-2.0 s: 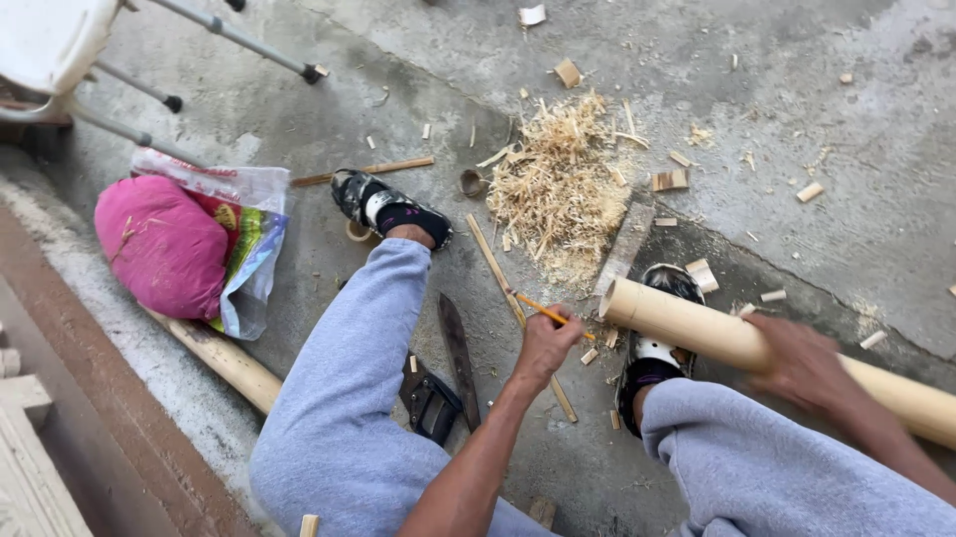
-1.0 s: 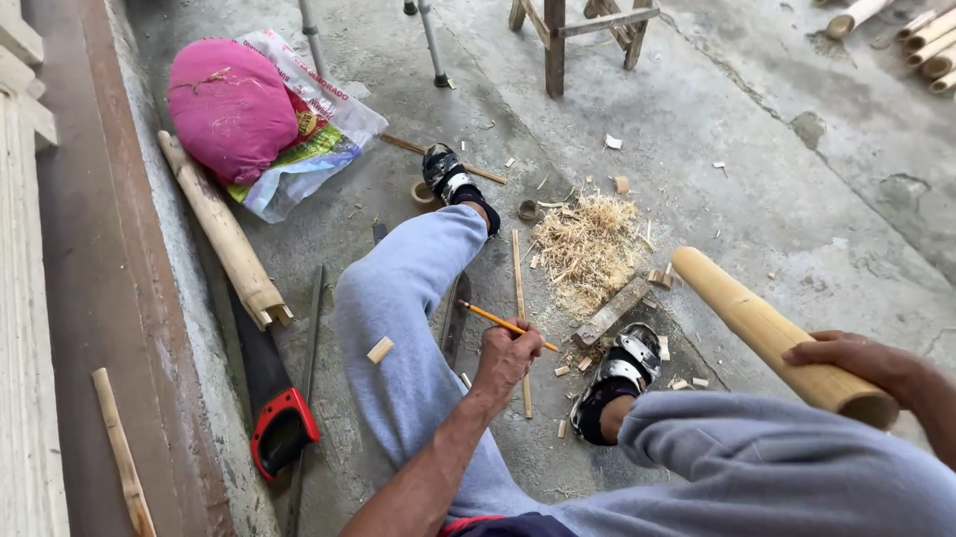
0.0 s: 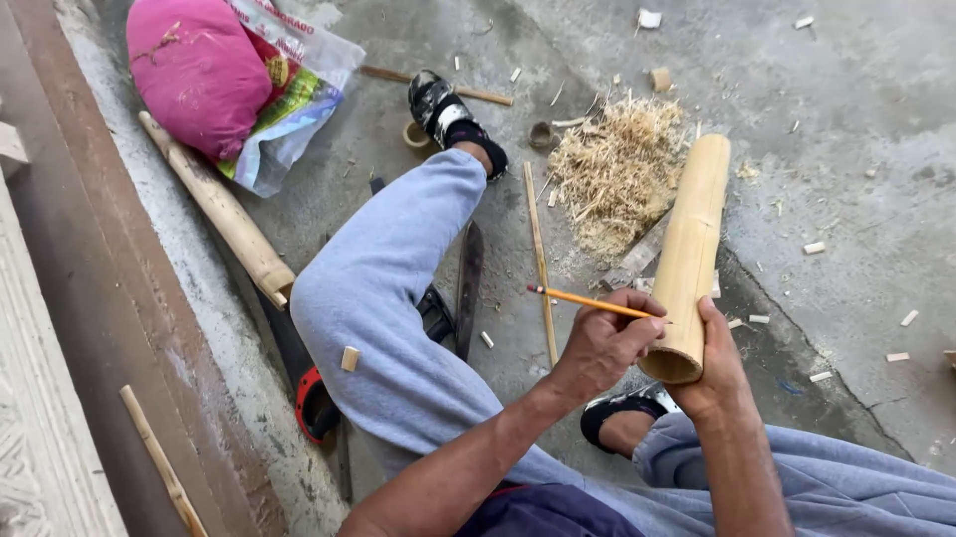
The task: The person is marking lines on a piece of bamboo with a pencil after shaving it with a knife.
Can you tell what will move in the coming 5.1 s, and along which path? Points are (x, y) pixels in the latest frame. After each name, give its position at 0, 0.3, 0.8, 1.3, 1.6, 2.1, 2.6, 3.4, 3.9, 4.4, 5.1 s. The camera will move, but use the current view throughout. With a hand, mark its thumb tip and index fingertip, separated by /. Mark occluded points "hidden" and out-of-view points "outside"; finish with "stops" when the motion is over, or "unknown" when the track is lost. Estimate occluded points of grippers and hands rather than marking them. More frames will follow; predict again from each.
yellow pencil: (597, 304) (614, 281) (620, 273) (625, 270) (623, 286) (625, 285) (660, 263) (657, 276) (644, 287) (668, 320) (666, 323)
shaved bamboo tube: (692, 254) (696, 245) (702, 238) (705, 237) (709, 233) (711, 235) (714, 231) (709, 230) (715, 223) (723, 204) (723, 204)
left hand: (656, 322)/(660, 317) (673, 306)/(669, 304) (674, 303)/(670, 305) (679, 300)/(675, 303) (679, 313)/(676, 318) (679, 321)/(677, 325) (711, 301)/(706, 300) (706, 313)/(703, 314) (695, 323)/(693, 323) (742, 274)/(735, 258) (741, 271)/(733, 262)
right hand: (708, 299)/(666, 295) (712, 298)/(671, 292) (717, 293)/(672, 289) (722, 294)/(678, 291) (726, 290)/(680, 286) (729, 291)/(685, 286) (725, 285)/(679, 284) (716, 286)/(673, 293) (727, 274)/(682, 276) (770, 223)/(714, 218) (763, 224)/(704, 222)

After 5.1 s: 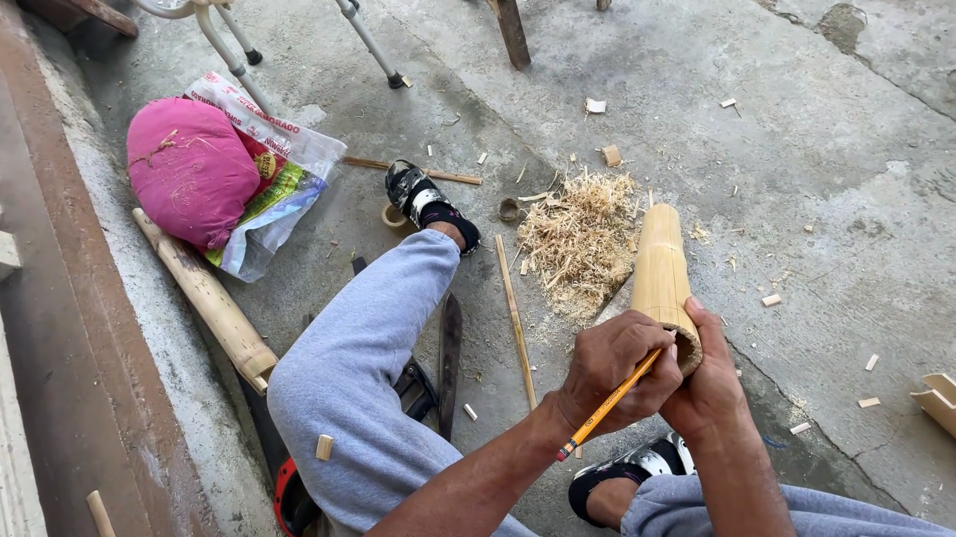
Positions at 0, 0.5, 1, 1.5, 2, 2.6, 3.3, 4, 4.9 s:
yellow pencil: (614, 397) (612, 397) (630, 395) (634, 395) (629, 394) (632, 401) (645, 355) (602, 409) (613, 290)
shaved bamboo tube: (663, 283) (671, 282) (683, 261) (683, 263) (681, 262) (685, 266) (670, 268) (657, 297) (658, 287)
left hand: (675, 347)/(664, 339) (671, 348)/(661, 338) (679, 345)/(671, 334) (681, 342)/(672, 337) (677, 343)/(669, 338) (681, 348)/(676, 343) (666, 309)/(650, 308) (654, 379)/(643, 385) (668, 324)/(667, 327)
right hand: (698, 301)/(650, 299) (714, 289)/(667, 290) (744, 246)/(675, 252) (746, 248)/(680, 252) (744, 250)/(682, 254) (749, 255)/(687, 259) (712, 278)/(663, 275) (689, 298)/(640, 297) (690, 311)/(648, 308)

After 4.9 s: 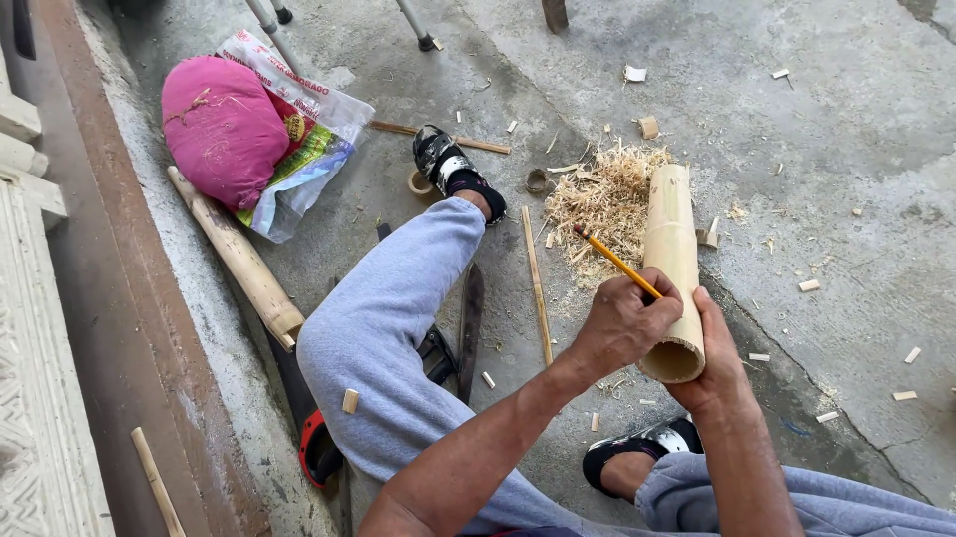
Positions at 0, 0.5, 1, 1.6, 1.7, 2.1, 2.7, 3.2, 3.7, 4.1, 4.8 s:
yellow pencil: (621, 265) (627, 267) (624, 270) (640, 269) (643, 270) (637, 277) (608, 292) (584, 291) (588, 293) (591, 292) (506, 318)
shaved bamboo tube: (671, 265) (673, 267) (670, 269) (670, 265) (670, 266) (667, 266) (666, 270) (665, 273) (666, 274) (668, 271) (866, 63)
left hand: (676, 303)/(675, 306) (677, 309)/(674, 311) (675, 308)/(673, 311) (685, 316)/(681, 314) (684, 316)/(679, 316) (678, 324)/(673, 326) (665, 334)/(664, 336) (641, 309)/(642, 310) (648, 319)/(646, 321) (652, 318)/(649, 320) (552, 329)/(558, 323)
right hand: (703, 291)/(659, 287) (700, 294)/(659, 294) (699, 296)/(661, 298) (692, 298)/(655, 293) (691, 297)/(654, 295) (687, 299)/(652, 301) (689, 296)/(648, 301) (699, 300)/(661, 292) (703, 300)/(664, 292) (707, 300)/(670, 293) (768, 265)/(781, 254)

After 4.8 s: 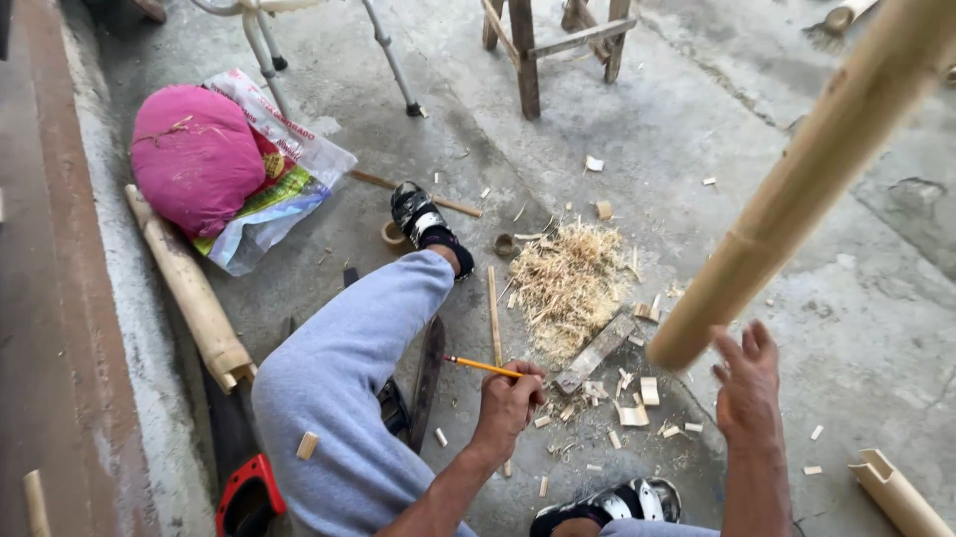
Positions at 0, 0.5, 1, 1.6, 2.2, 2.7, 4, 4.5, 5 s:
yellow pencil: (494, 368) (512, 375) (573, 362) (592, 348) (592, 354) (593, 350) (622, 357) (565, 379) (549, 433)
shaved bamboo tube: (807, 179) (671, 320) (648, 336) (657, 336) (658, 337) (658, 336) (655, 338) (653, 338) (622, 328)
left hand: (538, 382)/(544, 377) (558, 389)/(566, 386) (626, 380)/(625, 377) (641, 376)/(639, 377) (639, 384)/(638, 387) (641, 383)/(640, 385) (655, 401)/(656, 404) (622, 403)/(626, 402) (592, 428)/(591, 428)
right hand: (733, 336)/(741, 328) (680, 342)/(656, 340) (668, 361)/(633, 358) (681, 368)/(644, 360) (680, 369)/(641, 361) (680, 369)/(644, 363) (663, 371)/(626, 375) (664, 368)/(640, 378) (630, 365)/(603, 366)

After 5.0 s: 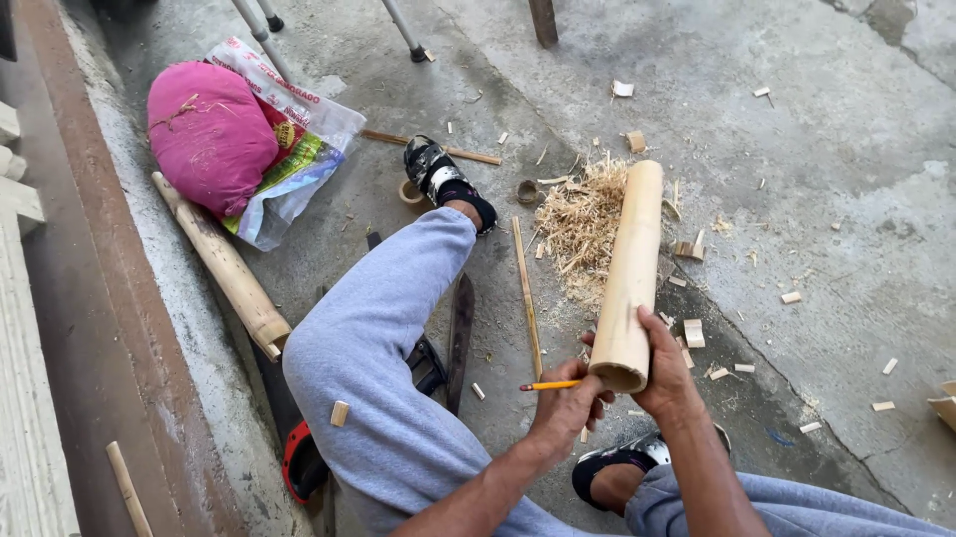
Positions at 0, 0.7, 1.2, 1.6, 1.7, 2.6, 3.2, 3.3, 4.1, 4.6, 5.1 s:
yellow pencil: (559, 385) (571, 373) (585, 374) (537, 332) (539, 326) (606, 279) (608, 278) (606, 282) (604, 276) (614, 282) (624, 283)
left hand: (602, 377)/(601, 378) (619, 373)/(618, 386) (632, 376)/(624, 381) (589, 338)/(589, 342) (593, 330)/(594, 334) (650, 315)/(643, 319) (650, 314)/(646, 318) (649, 318)/(646, 321) (650, 312)/(647, 319) (655, 316)/(654, 319) (659, 325)/(658, 322)
right hand: (642, 311)/(614, 313) (649, 307)/(627, 312) (669, 296)/(633, 294) (669, 298)/(642, 296) (670, 297)/(643, 296) (672, 301)/(637, 300) (673, 299)/(639, 301) (672, 300)/(639, 302) (672, 300)/(639, 301) (668, 303)/(636, 303) (663, 305)/(633, 304)

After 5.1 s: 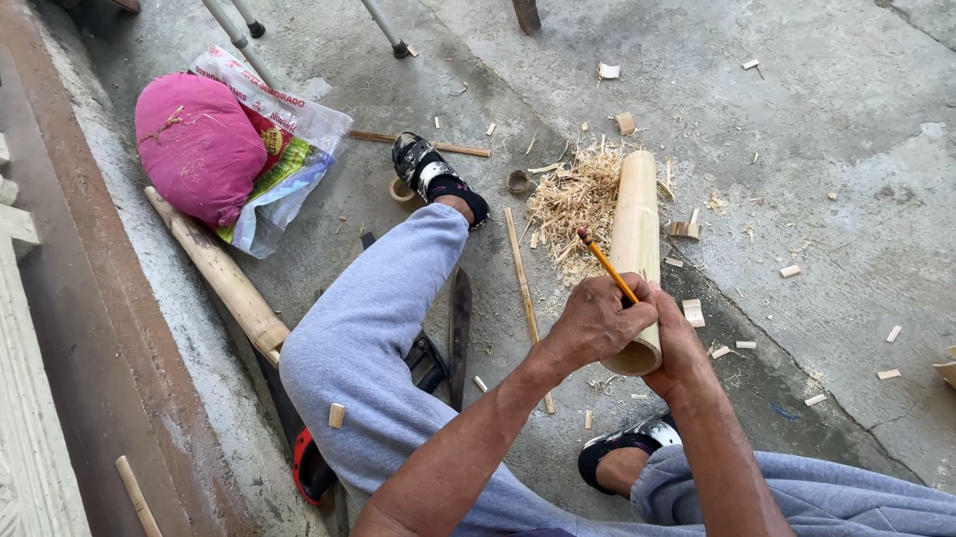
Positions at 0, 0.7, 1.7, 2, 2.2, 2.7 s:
yellow pencil: (611, 270) (577, 287) (556, 287) (557, 279) (556, 290) (554, 300)
left hand: (647, 310)/(647, 307) (630, 320)/(633, 323) (607, 304)/(611, 307) (611, 299)/(616, 300) (612, 309)/(614, 311) (604, 343)/(605, 351)
right hand: (654, 289)/(625, 290) (654, 289)/(626, 295) (665, 286)/(632, 284) (666, 286)/(631, 282) (666, 285)/(634, 286) (675, 281)/(639, 280)

